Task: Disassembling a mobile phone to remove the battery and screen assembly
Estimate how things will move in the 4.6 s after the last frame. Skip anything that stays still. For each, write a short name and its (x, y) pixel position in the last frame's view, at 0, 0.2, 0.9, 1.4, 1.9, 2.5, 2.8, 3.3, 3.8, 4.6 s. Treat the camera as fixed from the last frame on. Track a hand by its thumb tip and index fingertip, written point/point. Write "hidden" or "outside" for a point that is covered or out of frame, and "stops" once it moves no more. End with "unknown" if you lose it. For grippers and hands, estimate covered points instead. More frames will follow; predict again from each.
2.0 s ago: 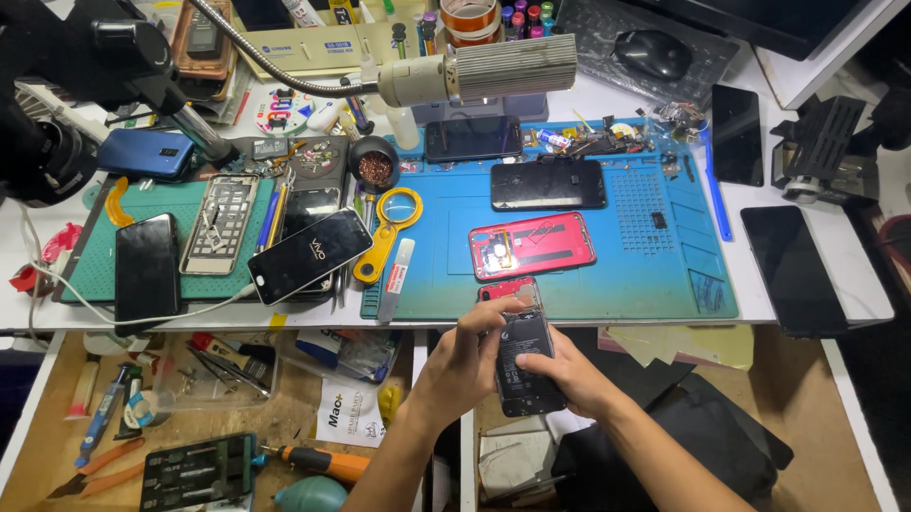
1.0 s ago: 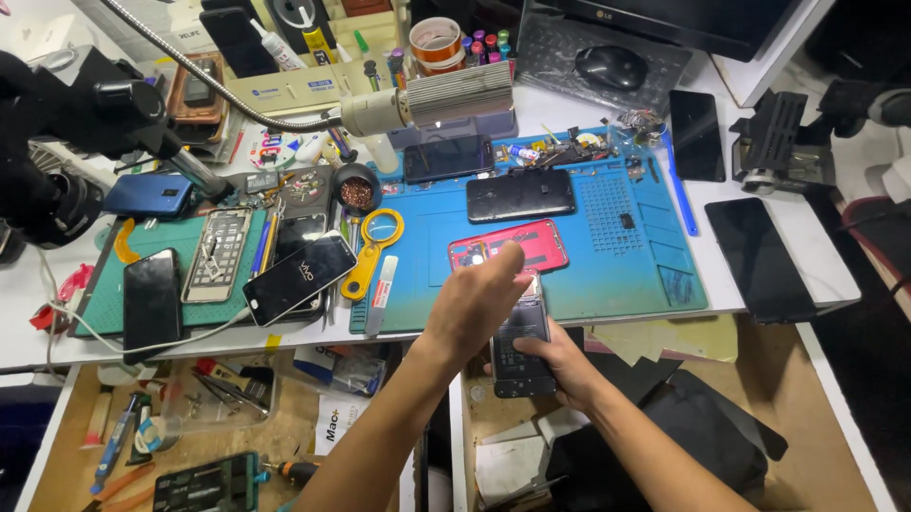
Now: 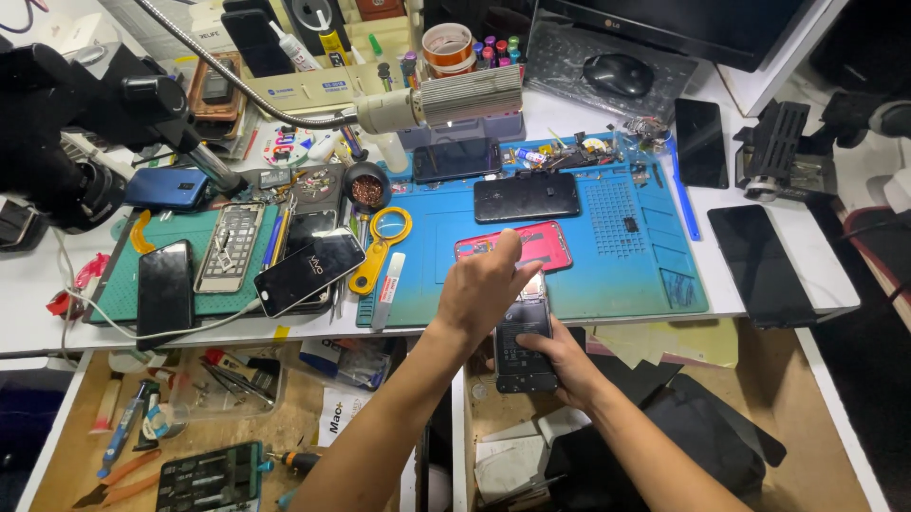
opened phone with exposed battery: (522, 333) (524, 335) (524, 336) (524, 336) (524, 334) (542, 319) (550, 312) stops
small precision screwdriver: hidden hidden (515, 282) (511, 282) (454, 279) (437, 319) (440, 311) (446, 299) (451, 287) (436, 286)
left hand: (538, 267)/(512, 262) (531, 286)/(528, 272) (539, 289)/(517, 260) (523, 291)/(514, 259) (465, 279)/(444, 266) (435, 329)/(442, 306) (428, 334)/(462, 301) (453, 293)/(447, 287) (455, 294)/(453, 295) (436, 260)/(438, 229)
right hand: (503, 345)/(508, 323) (506, 341)/(510, 320) (507, 341)/(509, 320) (508, 343)/(508, 319) (512, 340)/(513, 322) (533, 325)/(534, 305) (542, 318)/(542, 295) stops

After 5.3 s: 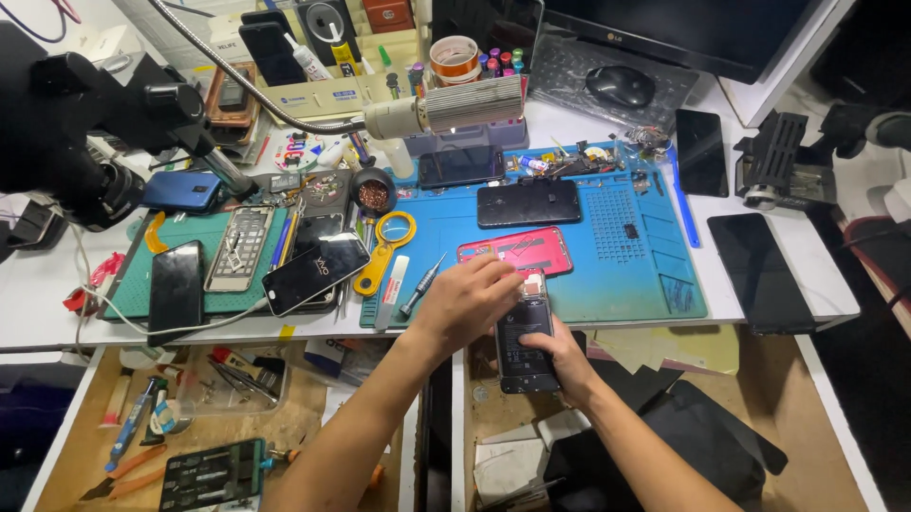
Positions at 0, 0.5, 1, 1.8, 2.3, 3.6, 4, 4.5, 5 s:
small silver connector bracket: hidden hidden hidden hidden (494, 271) hidden (450, 292) (443, 298) (443, 298)
left hand: (518, 291)/(522, 281) (505, 302)/(540, 233) (508, 291)/(566, 244) (487, 273)/(515, 216) (481, 283)/(492, 268) (446, 264)/(446, 269) (455, 299)/(445, 291) (519, 297)/(524, 283) (507, 301)/(488, 268)
right hand: (505, 340)/(508, 320) (507, 337)/(507, 315) (510, 336)/(508, 311) (512, 327)/(511, 310) (515, 327)/(515, 312) (518, 328)/(520, 311) (520, 329)/(521, 307) (518, 342)/(515, 314) (520, 338)/(518, 314)

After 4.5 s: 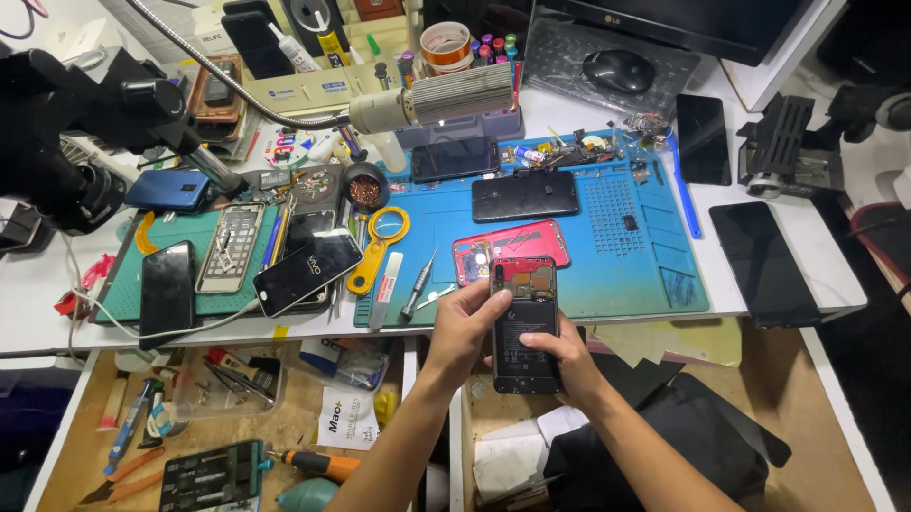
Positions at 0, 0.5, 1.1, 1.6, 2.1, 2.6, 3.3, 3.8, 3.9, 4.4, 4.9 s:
left hand: (514, 294)/(518, 278) (502, 297)/(482, 263) (520, 300)/(528, 290) (523, 297)/(530, 288) (526, 301)/(535, 286) (527, 302)/(537, 283) (527, 302)/(528, 275) (527, 305)/(531, 284) stops
right hand: (513, 341)/(510, 311) (514, 336)/(513, 311) (515, 332)/(516, 314) (525, 340)/(519, 315) (558, 294)/(520, 299) (560, 299)/(516, 300) (560, 299)/(518, 305) (560, 299)/(519, 309) (562, 300)/(522, 307) (552, 303)/(511, 306) (554, 301)/(510, 302)

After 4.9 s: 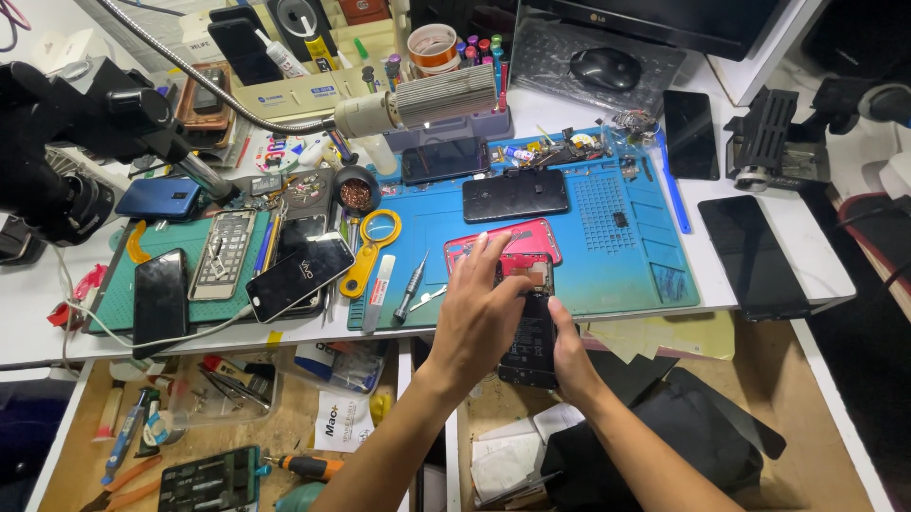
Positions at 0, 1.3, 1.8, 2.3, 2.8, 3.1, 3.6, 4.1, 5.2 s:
opened phone with exposed battery: (528, 320) (529, 320) (529, 322) (525, 325) (516, 333) (516, 334) (530, 329) (534, 324) (551, 308)
left hand: (520, 300)/(527, 287) (522, 299)/(529, 287) (520, 303)/(522, 272) (488, 313)/(475, 275) (489, 328)/(470, 312) (488, 327)/(477, 316) (490, 343)/(484, 299) (496, 361)/(484, 284) (443, 311)/(449, 293)
right hand: (546, 299)/(503, 300) (551, 298)/(504, 296) (552, 300)/(503, 305) (533, 306)/(502, 314) (518, 338)/(506, 334) (522, 340)/(508, 328) (569, 332)/(548, 328) (576, 320)/(525, 318) (573, 300)/(531, 282)

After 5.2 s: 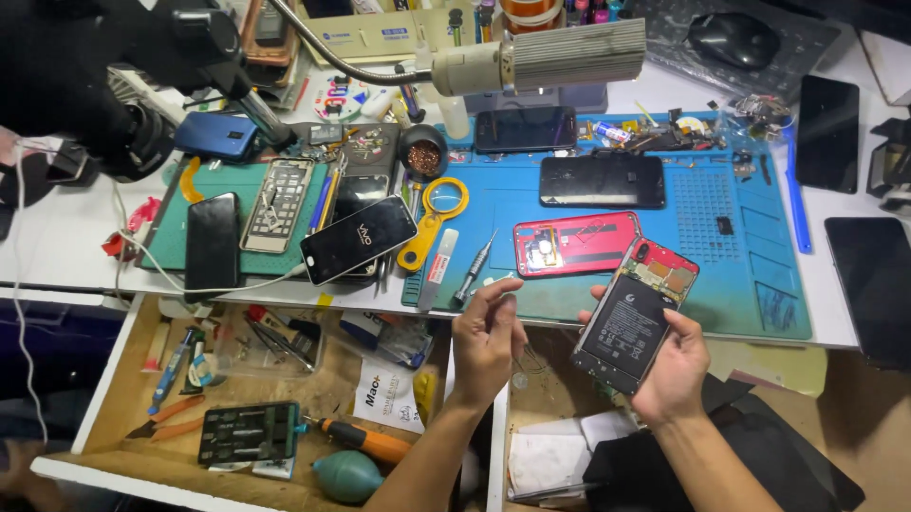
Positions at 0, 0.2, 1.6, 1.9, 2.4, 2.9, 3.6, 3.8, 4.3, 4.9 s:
opened phone with exposed battery: (635, 316) (641, 316) (647, 323) (645, 325) (646, 325) (648, 324) (637, 328) (632, 329) stops
flat metal pry tool with red and white label: (438, 269) (438, 269) (444, 245) (527, 319) (534, 345) (542, 354) (526, 328) stops
left hand: (515, 303)/(524, 284) (506, 305)/(515, 279) (474, 293)/(463, 274) (571, 322)/(569, 317) (579, 335)/(581, 343) (583, 339)/(588, 343) (575, 338)/(569, 352) (575, 342)/(563, 367) (570, 340)/(558, 357) (568, 344)/(558, 360)
right hand: (666, 312)/(613, 282) (670, 308)/(618, 283) (643, 313)/(625, 297) (636, 316)/(622, 301) (635, 316)/(618, 298) (636, 319)/(623, 297) (625, 306)/(616, 310) (625, 305)/(616, 314) (616, 315)/(589, 324) (618, 310)/(594, 319)

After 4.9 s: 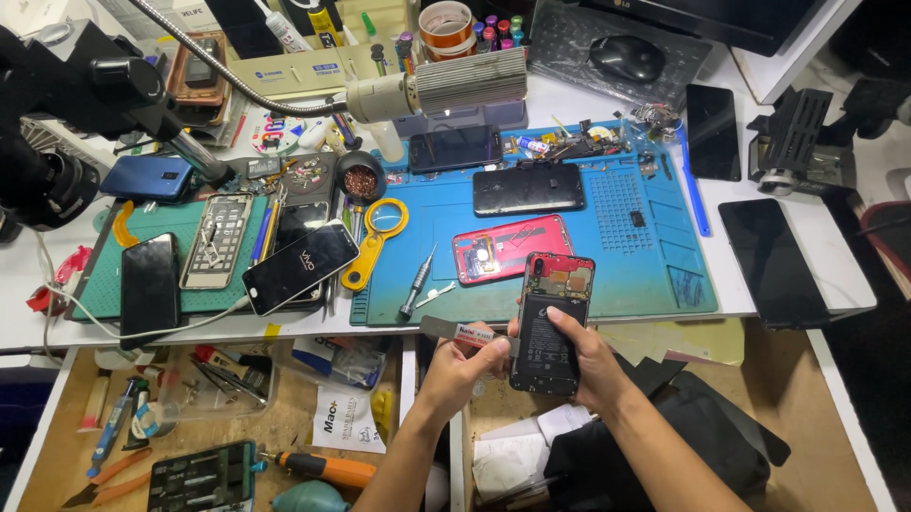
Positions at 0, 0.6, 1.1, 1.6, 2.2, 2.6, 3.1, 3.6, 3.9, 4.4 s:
opened phone with exposed battery: (551, 324) (552, 325) (557, 338) (560, 340) (555, 340) stops
flat metal pry tool with red and white label: (465, 333) (470, 346) (487, 369) (491, 376) (485, 365) (480, 355) (481, 354) (484, 354) (491, 354) (493, 350)
left hand: (506, 342)/(498, 359) (510, 348)/(510, 366) (516, 365)/(518, 371) (516, 370)/(516, 377) (517, 366)/(521, 376) (515, 359)/(523, 352) (515, 359)/(523, 355) (517, 359)/(526, 353) stops
right hand: (539, 303)/(521, 315) (560, 305)/(521, 306) (574, 304)/(533, 319) (578, 307)/(538, 326) (572, 307)/(532, 322) (564, 302)/(527, 319) stops

